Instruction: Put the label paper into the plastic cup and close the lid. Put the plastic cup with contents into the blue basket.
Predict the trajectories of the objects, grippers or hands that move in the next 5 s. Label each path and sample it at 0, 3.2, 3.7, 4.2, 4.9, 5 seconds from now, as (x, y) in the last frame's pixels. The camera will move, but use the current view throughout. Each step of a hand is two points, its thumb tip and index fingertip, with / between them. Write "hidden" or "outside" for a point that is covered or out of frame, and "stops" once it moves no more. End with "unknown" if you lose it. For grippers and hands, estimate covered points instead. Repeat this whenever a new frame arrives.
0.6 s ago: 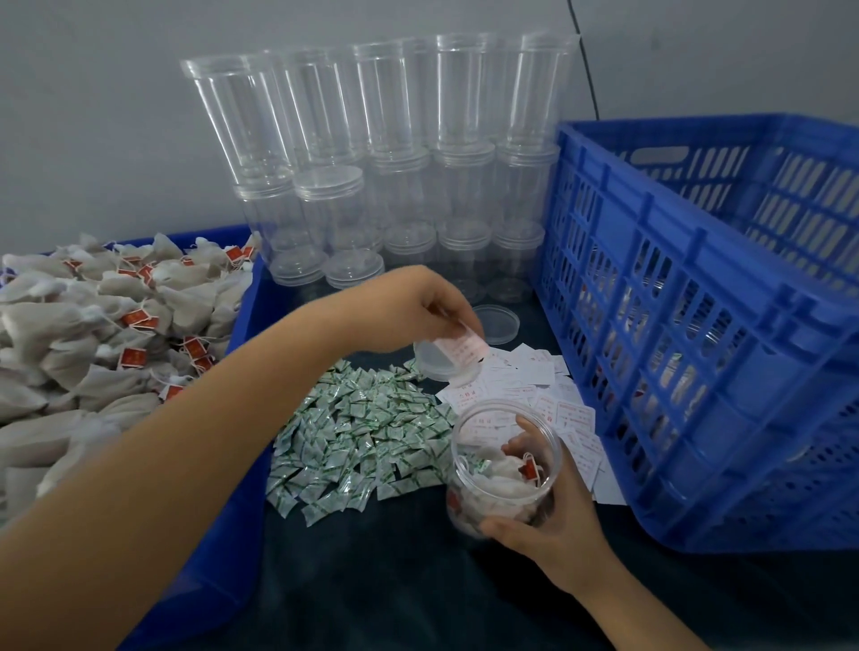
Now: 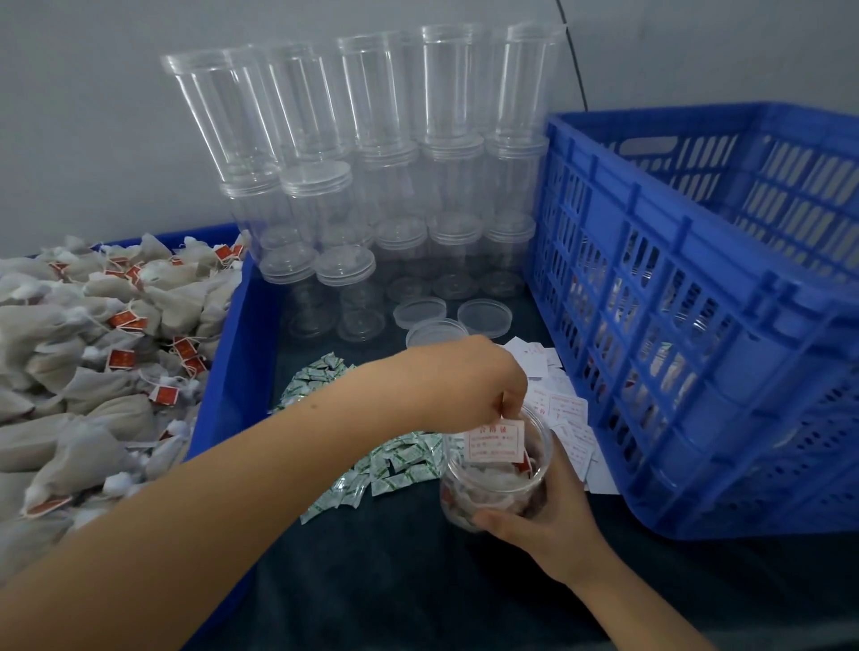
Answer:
clear plastic cup: (326, 215) (326, 215) (326, 215) (326, 215) (336, 265) (333, 301)
clear round lid: (317, 177) (317, 177) (317, 177) (317, 177) (368, 237) (380, 289)
left hand: (495, 401)/(513, 411) (513, 287)/(506, 271) (486, 274)/(475, 260) (334, 325)/(326, 324) (348, 346)/(305, 233) (329, 349)/(322, 256)

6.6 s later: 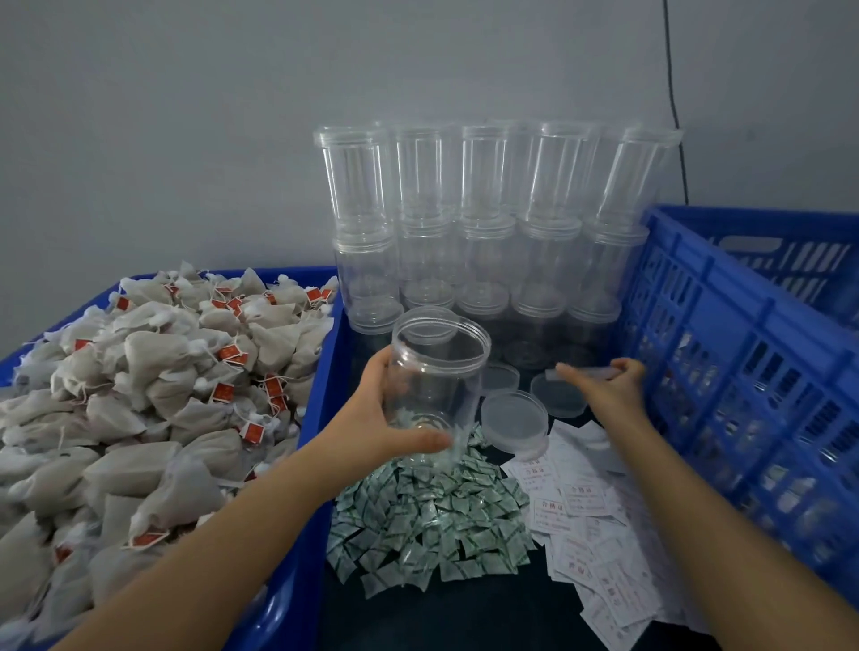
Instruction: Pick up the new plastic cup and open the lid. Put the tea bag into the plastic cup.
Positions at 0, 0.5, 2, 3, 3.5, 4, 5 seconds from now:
clear plastic cup: (435, 383) (434, 398) (380, 496) (388, 486) stops
clear round lid: (585, 375) (559, 389) stops
white tea bag: hidden hidden hidden (385, 473) (385, 494) (385, 516) (389, 514)
left hand: (457, 451)/(422, 348) (457, 454)/(425, 371) (279, 329)/(277, 334) (384, 459)/(387, 460) unknown
right hand: (557, 363)/(607, 360) (546, 387)/(587, 360) (339, 555)/(400, 438) (345, 538)/(401, 427) (347, 538)/(403, 428) (344, 539)/(398, 432) (346, 543)/(405, 435)

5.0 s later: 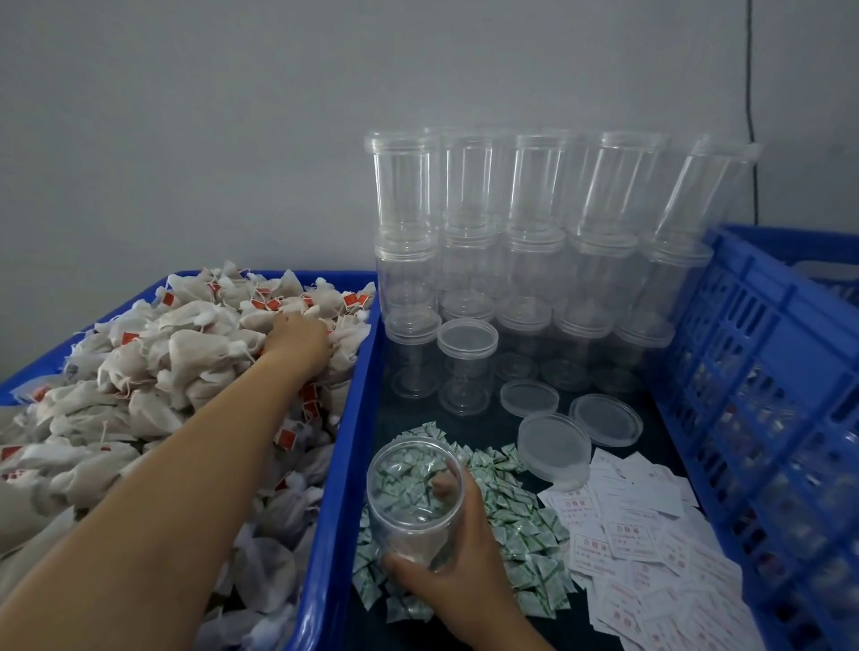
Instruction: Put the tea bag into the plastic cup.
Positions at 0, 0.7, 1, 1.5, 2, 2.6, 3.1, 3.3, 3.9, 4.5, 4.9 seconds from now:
white tea bag: hidden (373, 353) (415, 454) (428, 510) (427, 538) hidden hidden hidden hidden hidden hidden
white tea bag: hidden hidden hidden hidden hidden hidden hidden hidden (309, 460) (401, 474) (417, 501)
left hand: (322, 339)/(312, 335) (395, 353)/(390, 336) (436, 449)/(439, 428) (430, 478)/(428, 494) (438, 488)/(433, 509) (434, 455)/(444, 461) (324, 463)/(321, 462) (284, 529)/(311, 493) (316, 464)/(327, 448) (420, 458)/(415, 448) (433, 480)/(426, 470)

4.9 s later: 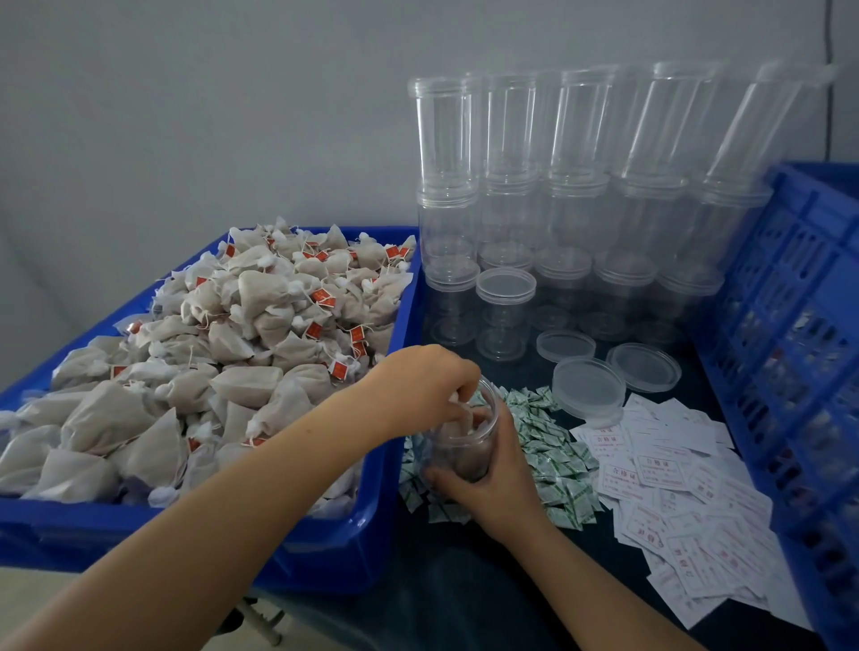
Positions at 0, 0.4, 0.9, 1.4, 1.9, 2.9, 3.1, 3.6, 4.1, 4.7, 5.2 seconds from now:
white tea bag: (456, 420) (462, 447) (458, 456) (454, 437) (455, 438) hidden hidden hidden hidden hidden hidden
white tea bag: hidden hidden hidden hidden (308, 403) (453, 376) (464, 402) (464, 443) (457, 454) stops
left hand: (471, 404)/(465, 394) (467, 416)/(476, 422) (470, 414)/(478, 426) (301, 427)/(309, 378) (301, 397)/(310, 382) (445, 368)/(458, 363) (461, 386)/(462, 381) (470, 421)/(465, 433) (467, 430)/(464, 446) (347, 357)/(347, 347) (342, 389)/(340, 367)

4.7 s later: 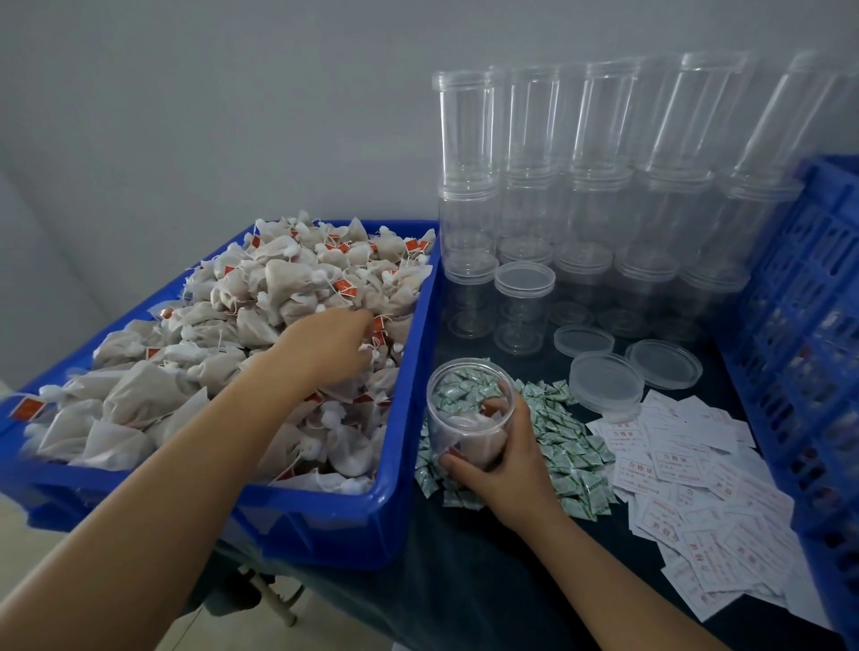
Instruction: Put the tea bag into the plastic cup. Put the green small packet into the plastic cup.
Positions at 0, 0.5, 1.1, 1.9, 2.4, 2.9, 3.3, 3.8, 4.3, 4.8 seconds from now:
clear plastic cup: (470, 415) (470, 415) (471, 416) (472, 420) (475, 420) (488, 414) (540, 449) (545, 475) (547, 473) (549, 482)
white tea bag: hidden hidden (432, 331) (480, 397) (482, 425) (493, 409) (545, 441) (552, 468) (556, 466) hidden
small green packet: hidden hidden hidden hidden hidden hidden hidden hidden (546, 371) (560, 463)
left hand: (368, 345)/(368, 335) (363, 375)/(361, 355) (451, 326)/(446, 311) (489, 376)/(475, 368) (499, 388)/(462, 405) (522, 339)/(498, 371) (501, 380)/(501, 373) (504, 410)/(502, 411) (549, 374)/(544, 374) (562, 445)/(569, 450)
right hand: (439, 463)/(493, 375) (439, 463)/(495, 374) (439, 464)/(495, 376) (438, 460)/(494, 379) (439, 459)/(500, 372) (451, 451)/(499, 373) (507, 500)/(549, 400) (503, 531)/(562, 427) stops

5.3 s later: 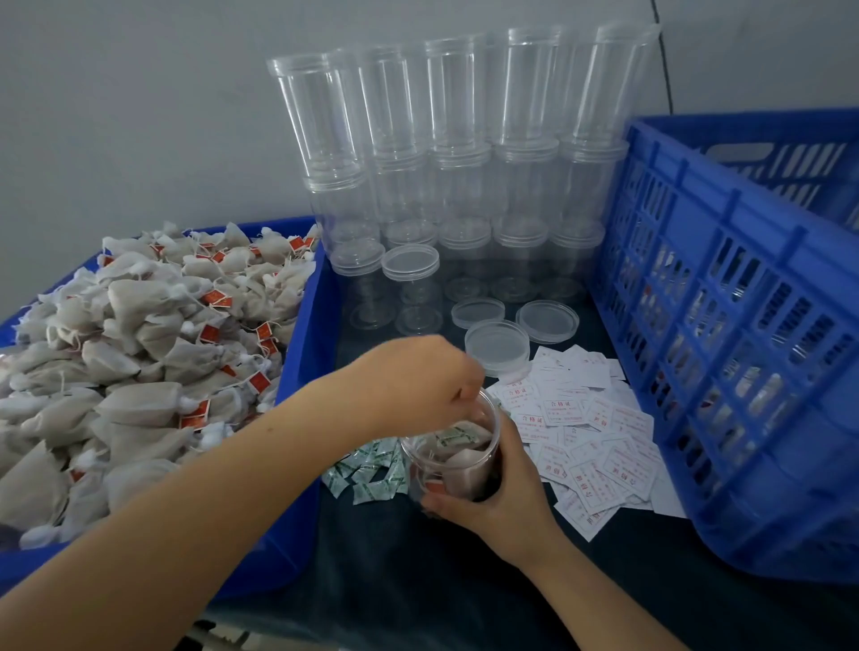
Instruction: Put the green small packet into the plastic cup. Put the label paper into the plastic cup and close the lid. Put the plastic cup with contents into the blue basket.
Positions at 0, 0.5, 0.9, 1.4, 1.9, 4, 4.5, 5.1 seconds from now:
clear plastic cup: (452, 454) (562, 452) (597, 453) (591, 451) (595, 457) outside hidden hidden
clear round lid: (548, 319) (548, 319) (548, 319) (548, 319) (548, 319) outside hidden hidden
small green packet: (455, 440) (569, 446) (605, 446) (597, 448) hidden hidden hidden hidden
white label paper with red print: hidden hidden hidden (605, 355) (599, 447) hidden hidden hidden
left hand: (478, 397)/(468, 398) (541, 379)/(544, 374) (546, 394)/(553, 393) (602, 346)/(598, 349) (603, 417)/(601, 415) (664, 350)/(634, 291) (675, 368)/(661, 327) (643, 368)/(634, 325)
right hand: (416, 501)/(459, 397) (515, 515)/(572, 413) (553, 511)/(614, 417) (546, 511)/(620, 411) (544, 503)/(617, 408) outside unknown

